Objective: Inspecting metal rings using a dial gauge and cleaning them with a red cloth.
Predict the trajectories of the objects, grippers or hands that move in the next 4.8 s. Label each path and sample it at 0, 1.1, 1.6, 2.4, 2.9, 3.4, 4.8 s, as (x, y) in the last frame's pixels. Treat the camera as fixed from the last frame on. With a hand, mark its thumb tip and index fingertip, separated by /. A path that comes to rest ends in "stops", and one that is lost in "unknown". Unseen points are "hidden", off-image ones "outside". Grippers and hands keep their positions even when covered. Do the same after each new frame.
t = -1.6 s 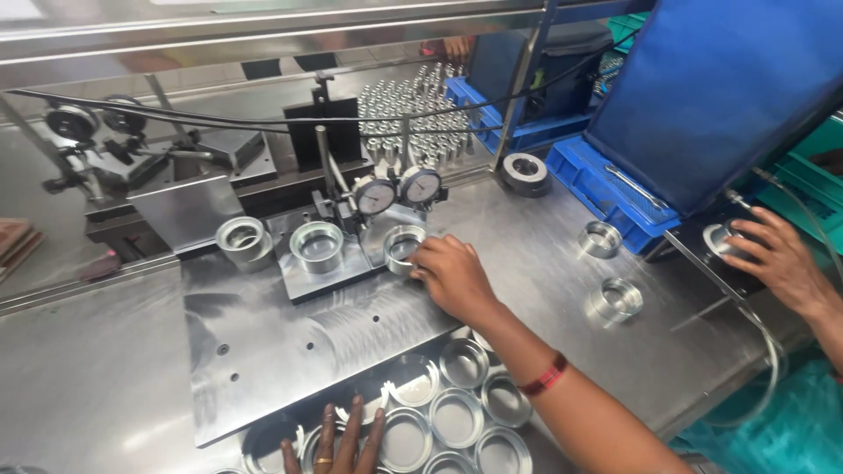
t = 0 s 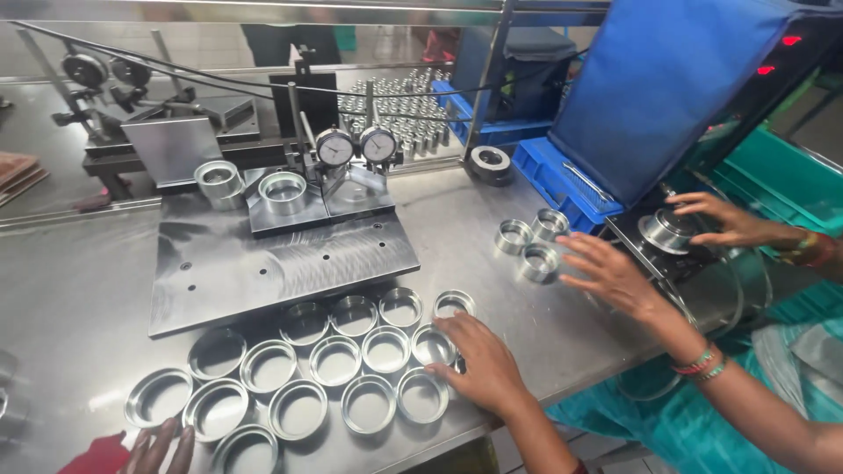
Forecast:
red cloth: (103, 458) hidden hidden (279, 430) (287, 455) outside (302, 449)
shiny metal ring: hidden (470, 383) (462, 405) (433, 424) stops
shiny metal ring: (159, 398) (159, 398) (159, 398) (159, 398) (166, 430) outside outside
right hand: (427, 371)/(435, 321) (479, 390)/(485, 353) (471, 405)/(475, 365) (289, 472)/(242, 434) outside/(274, 430) outside outside/(237, 429)

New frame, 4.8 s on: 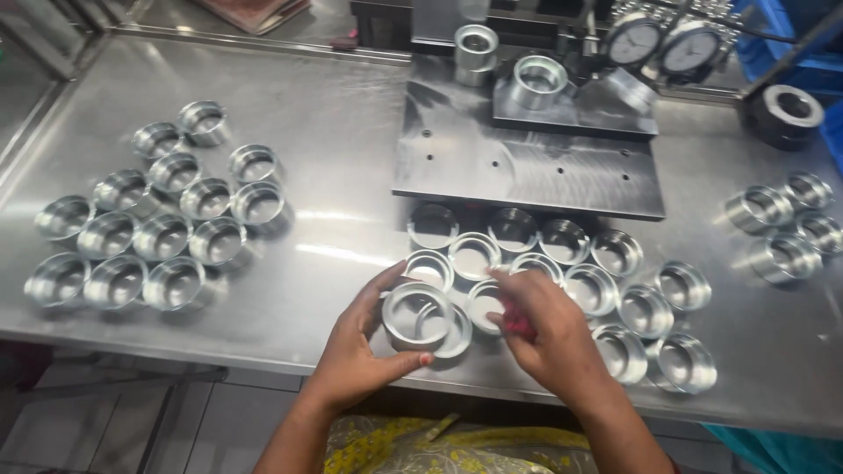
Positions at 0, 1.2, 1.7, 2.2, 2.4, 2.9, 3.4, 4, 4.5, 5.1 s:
red cloth: (516, 319) (452, 311) (515, 338) (501, 304) (518, 309) (520, 319) (489, 305) (516, 346) (547, 341) (518, 317)
shiny metal ring: (418, 316) (294, 273) stops
shiny metal ring: (427, 271) (475, 334) (486, 315) (455, 304) (424, 279) (331, 232) stops
shiny metal ring: (432, 226) (432, 226) (432, 226) (432, 226) (432, 226) (431, 226) (474, 325) (503, 322) (494, 320) (354, 283)
left hand: (430, 362)/(404, 265) (479, 384)/(470, 366) (462, 359)/(470, 340) (465, 334)/(459, 261) (441, 306)/(420, 243) (413, 265)/(441, 231) (480, 341)/(482, 329) (497, 365)/(492, 350) (451, 328)/(481, 274) (398, 317)/(389, 277)
right hand: (492, 328)/(485, 278) (478, 330)/(450, 293) (514, 348)/(496, 311) (517, 324)/(485, 276) (532, 328)/(505, 274) (526, 340)/(525, 295) (491, 316)/(458, 299) (499, 324)/(480, 298) (528, 353)/(519, 312) (524, 332)/(518, 289)

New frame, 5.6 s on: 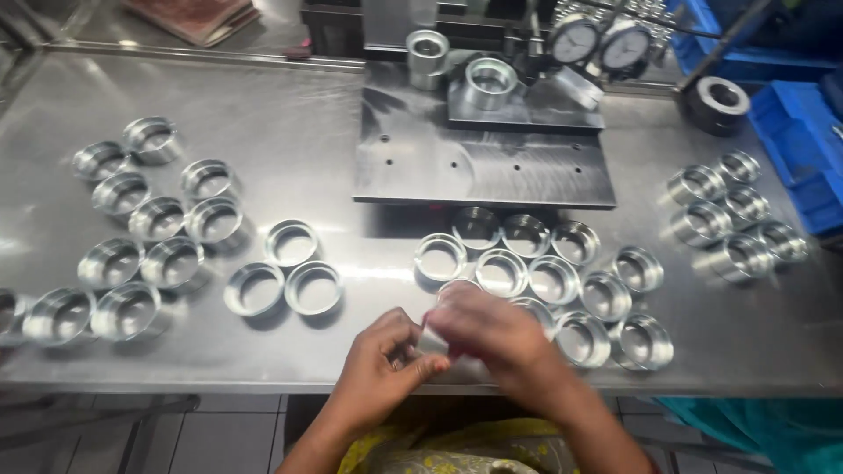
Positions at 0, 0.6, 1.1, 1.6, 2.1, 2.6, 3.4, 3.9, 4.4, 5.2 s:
red cloth: (454, 329) (444, 312) (525, 331) (504, 321) (499, 335) (475, 299) (552, 339) (511, 303) (555, 318) (488, 319)
shiny metal ring: (436, 340) (465, 336) (472, 311) (407, 326) (365, 312) stops
shiny metal ring: (440, 258) (440, 258) (440, 258) (440, 258) (430, 264) (478, 329) (490, 300) (436, 274) (374, 253) (374, 253)
shiny metal ring: (458, 295) (458, 295) (458, 295) (458, 295) (458, 295) (458, 295) (458, 295) (458, 295) (465, 302) (496, 343)
left hand: (445, 364)/(433, 347) (467, 374)/(465, 352) (427, 326)/(448, 270) (433, 353)/(403, 271) (420, 295)/(420, 281) (477, 382)/(464, 362) (444, 315)/(472, 268) (454, 318)/(436, 236) (449, 341)/(457, 323) (495, 390)/(492, 361)
right hand: (468, 344)/(444, 304) (467, 344)/(436, 303) (510, 357)/(507, 302) (505, 333)/(492, 283) (519, 349)/(497, 299) (478, 331)/(452, 285) (536, 356)/(530, 301) (508, 315)/(498, 268) (565, 343)/(555, 280) (486, 354)/(461, 315)

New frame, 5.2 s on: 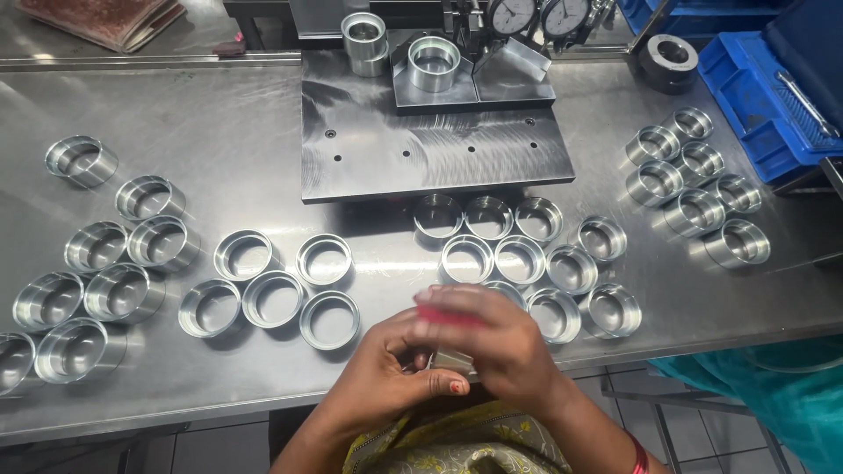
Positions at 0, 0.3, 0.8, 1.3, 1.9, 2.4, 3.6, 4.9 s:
red cloth: (450, 317) (512, 352) (449, 350) (516, 306) (455, 319) (535, 342) (471, 277) (469, 323)
shiny metal ring: (450, 353) (463, 326) (428, 325) (412, 320) (387, 311) stops
shiny metal ring: (468, 259) (468, 259) (468, 259) (442, 272) (448, 338) (484, 301) (382, 260) (382, 260)
shiny metal ring: (439, 216) (439, 216) (439, 216) (439, 216) (439, 216) (439, 216) (459, 293) (439, 287)
left hand: (463, 389)/(459, 358) (441, 373)/(445, 350) (403, 308)/(427, 280) (442, 306)/(436, 295) (476, 361)/(476, 330) (440, 330)/(456, 298) (473, 306)/(469, 293) (374, 301)/(392, 247)
right hand: (451, 353)/(421, 318) (496, 351)/(474, 309) (463, 360)/(441, 339) (522, 315)/(514, 259) (453, 333)/(429, 318) (531, 347)/(512, 295) (476, 294)/(455, 263) (481, 320)/(458, 298)

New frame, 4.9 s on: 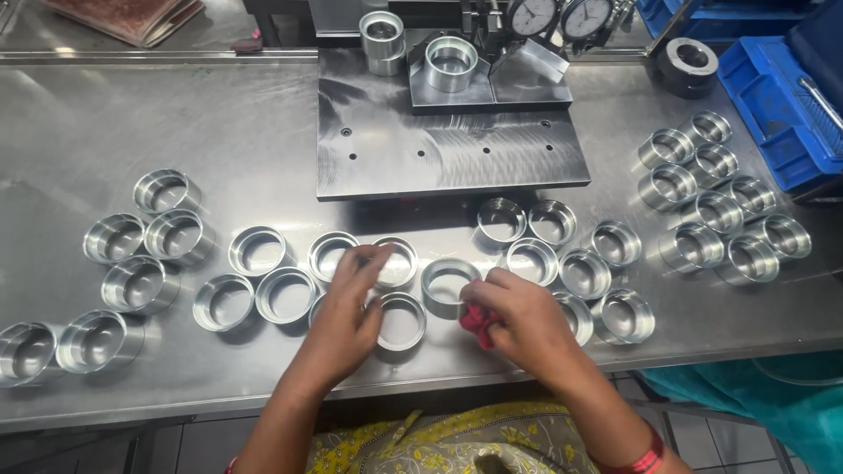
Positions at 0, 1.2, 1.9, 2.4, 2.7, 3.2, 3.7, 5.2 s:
red cloth: (478, 323) (516, 328) (594, 310) (592, 320) (577, 331) (518, 338) (584, 349) (506, 318)
shiny metal ring: (286, 295) (248, 314) hidden hidden hidden hidden hidden hidden
shiny metal ring: (333, 257) (276, 258) hidden hidden hidden hidden hidden hidden
shiny metal ring: (398, 321) (368, 323) (270, 269) (234, 232) stops
shiny metal ring: (393, 262) (328, 253) (206, 225) (185, 215) stops
shiny metal ring: (449, 286) (376, 270) (265, 221) (233, 188) stops
shiny metal ring: (523, 306) (523, 306) (523, 306) (523, 306) (543, 314) (543, 323) (555, 304) (415, 292)
shiny metal ring: (501, 220) (501, 220) (501, 220) (501, 220) (501, 220) (501, 220) (501, 220) (515, 336)
left hand: (383, 299)/(402, 245) (360, 317)/(369, 253) (254, 270)/(236, 226) (453, 326)/(452, 313) (514, 344)/(505, 333) (530, 375)/(518, 356) (494, 337)/(511, 309) (517, 377)/(507, 359)
right hand: (490, 319)/(467, 297) (542, 339)/(515, 305) (605, 312)/(635, 274) (614, 334)/(588, 289) (585, 349)/(568, 294) (523, 353)/(496, 308) (572, 354)/(554, 307) (506, 334)/(486, 306)

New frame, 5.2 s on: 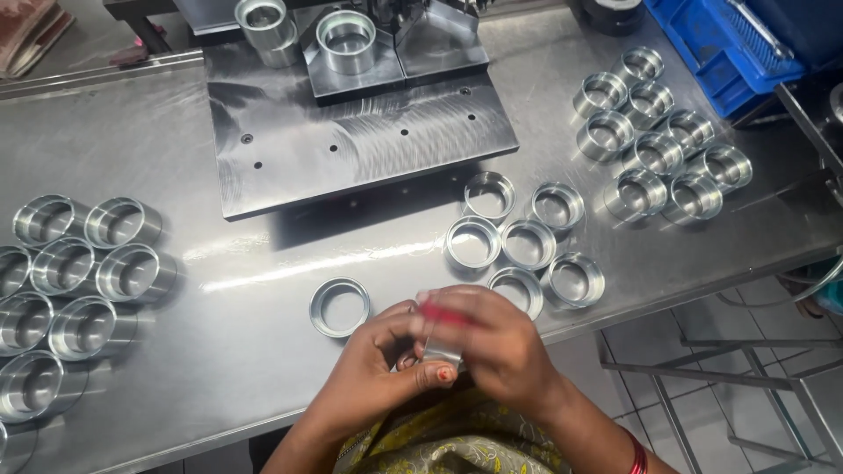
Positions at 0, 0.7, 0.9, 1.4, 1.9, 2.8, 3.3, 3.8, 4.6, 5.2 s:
red cloth: (444, 315) (504, 342) (495, 338) (535, 303) (533, 309) (459, 302) (489, 321) (515, 339) (586, 289) (513, 319)
shiny metal ring: (441, 342) (429, 307) (422, 301) (375, 335) (420, 292) (360, 263) stops
shiny metal ring: (472, 244) (472, 244) (472, 244) (472, 244) (472, 244) (450, 329) (454, 335) (453, 305) (378, 322) (378, 322)
shiny metal ring: (515, 292) (515, 292) (515, 292) (515, 292) (515, 292) (515, 292) (515, 292) (516, 297) (518, 302) (496, 341)
left hand: (457, 379)/(449, 359) (386, 330)/(419, 295) (383, 320)/(414, 276) (290, 287)/(422, 259) (463, 324)/(431, 277) (464, 345)/(451, 337) (458, 369)/(451, 344) (408, 319)/(431, 276) (472, 336)/(500, 322) (495, 388)/(486, 367)
right hand: (448, 330)/(419, 306) (502, 340)/(477, 290) (483, 346)/(468, 292) (520, 311)/(515, 274) (521, 309)/(516, 278) (463, 326)/(433, 302) (471, 324)/(430, 296) (503, 344)/(496, 304) (580, 301)/(581, 259) (487, 332)/(468, 296)

